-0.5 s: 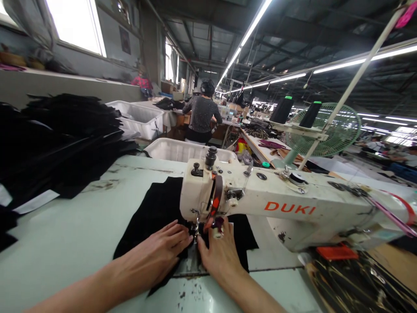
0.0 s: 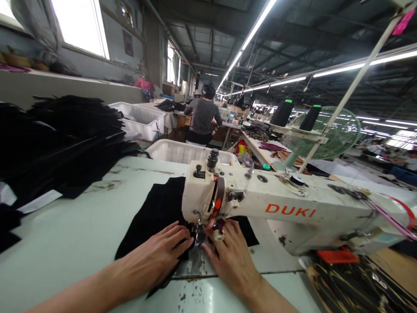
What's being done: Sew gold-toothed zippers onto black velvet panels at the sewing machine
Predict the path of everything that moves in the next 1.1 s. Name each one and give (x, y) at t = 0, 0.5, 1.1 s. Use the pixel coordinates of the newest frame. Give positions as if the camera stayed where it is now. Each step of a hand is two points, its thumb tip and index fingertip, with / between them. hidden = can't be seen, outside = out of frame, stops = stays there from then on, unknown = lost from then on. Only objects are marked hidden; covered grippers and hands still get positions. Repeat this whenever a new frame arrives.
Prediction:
joined black velvet panels with zipper: (182, 224) (180, 220) (180, 216)
left hand: (177, 251)/(194, 251) (177, 246)/(196, 243) (180, 241)/(200, 237)
right hand: (208, 241)/(203, 230) (201, 248)/(192, 239) (203, 245)/(194, 236)

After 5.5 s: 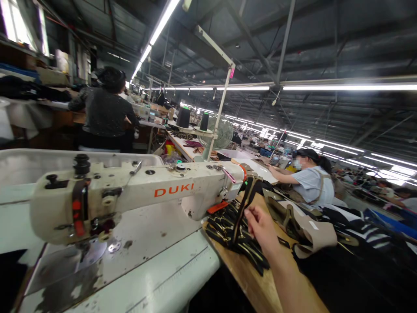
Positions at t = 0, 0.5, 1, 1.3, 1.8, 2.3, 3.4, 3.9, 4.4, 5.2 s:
gold-toothed black zipper: (245, 207) (188, 249) outside outside (82, 309) (84, 306) (83, 302) (86, 298) (83, 301) outside
black velvet panel with leather trim and white label: (10, 280) (10, 280) (10, 280) outside outside outside outside outside outside outside
right hand: (242, 212)/(242, 218) (112, 281)/(107, 293) (96, 292)/(78, 284) (86, 298)/(76, 286) (78, 306)/(74, 293) (77, 306)/(74, 291) (80, 292)/(80, 276) (85, 290)/(84, 270) (89, 289)/(84, 270) outside

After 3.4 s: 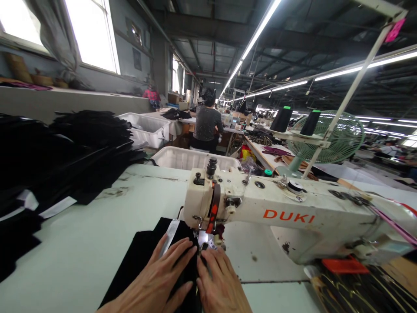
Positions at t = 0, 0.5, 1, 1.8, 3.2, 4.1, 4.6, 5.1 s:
gold-toothed black zipper: (197, 283) (197, 278) (196, 280) outside outside (197, 301) (197, 273) (199, 271)
black velvet panel with leather trim and white label: (153, 274) (155, 269) (152, 270) outside outside (137, 301) (147, 278) (154, 260)
left hand: (188, 279)/(198, 248) (186, 273)/(199, 245) (186, 271)/(199, 244) outside outside outside unknown
right hand: (196, 272)/(195, 255) (197, 269)/(197, 249) (199, 271)/(197, 249) outside outside (213, 282)/(189, 280) (207, 271)/(191, 262) (210, 259)/(208, 246)

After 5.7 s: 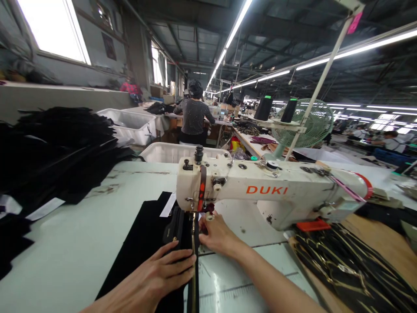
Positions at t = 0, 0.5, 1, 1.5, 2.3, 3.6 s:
gold-toothed black zipper: (194, 252) (194, 260) (194, 257) (194, 258) (194, 250) (193, 232)
black velvet panel with leather trim and white label: (153, 245) (150, 249) (151, 247) (150, 247) (153, 243) (158, 219)
left hand: outside/(203, 273) outside/(199, 279) outside/(204, 276) outside/(202, 282) outside/(201, 277) (174, 275)/(192, 236)
right hand: (202, 234)/(201, 233) (205, 235)/(200, 236) (208, 232)/(198, 225) (205, 229)/(202, 230) (209, 222)/(203, 214) (203, 248)/(192, 249)

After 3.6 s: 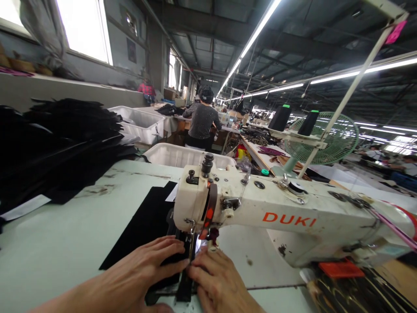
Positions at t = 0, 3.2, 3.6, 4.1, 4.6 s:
gold-toothed black zipper: (190, 256) (186, 286) (187, 291) (187, 288) (186, 286)
black velvet panel with leather trim and white label: (150, 235) (233, 293) (232, 289) (231, 286) (229, 282)
right hand: (200, 282)/(187, 282) outside/(184, 289) (203, 311)/(182, 287) (193, 309)/(188, 281) (189, 306)/(187, 278)

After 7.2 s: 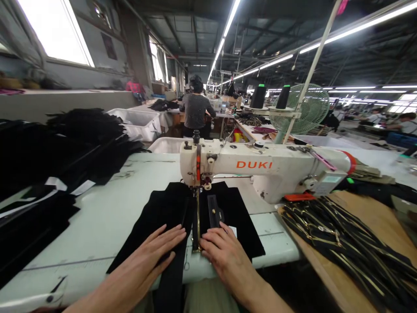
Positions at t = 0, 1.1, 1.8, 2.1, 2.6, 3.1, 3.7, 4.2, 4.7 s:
left hand: (171, 257)/(186, 236) (178, 264)/(193, 242) (182, 262)/(190, 239) (179, 260)/(189, 237) (173, 247)/(186, 228) (172, 275)/(197, 245) (172, 277)/(197, 247) (176, 269)/(199, 248) (175, 268)/(196, 249)
right hand: (201, 253)/(196, 246) (199, 273)/(198, 258) (199, 254)/(196, 247) (203, 264)/(198, 250) unknown

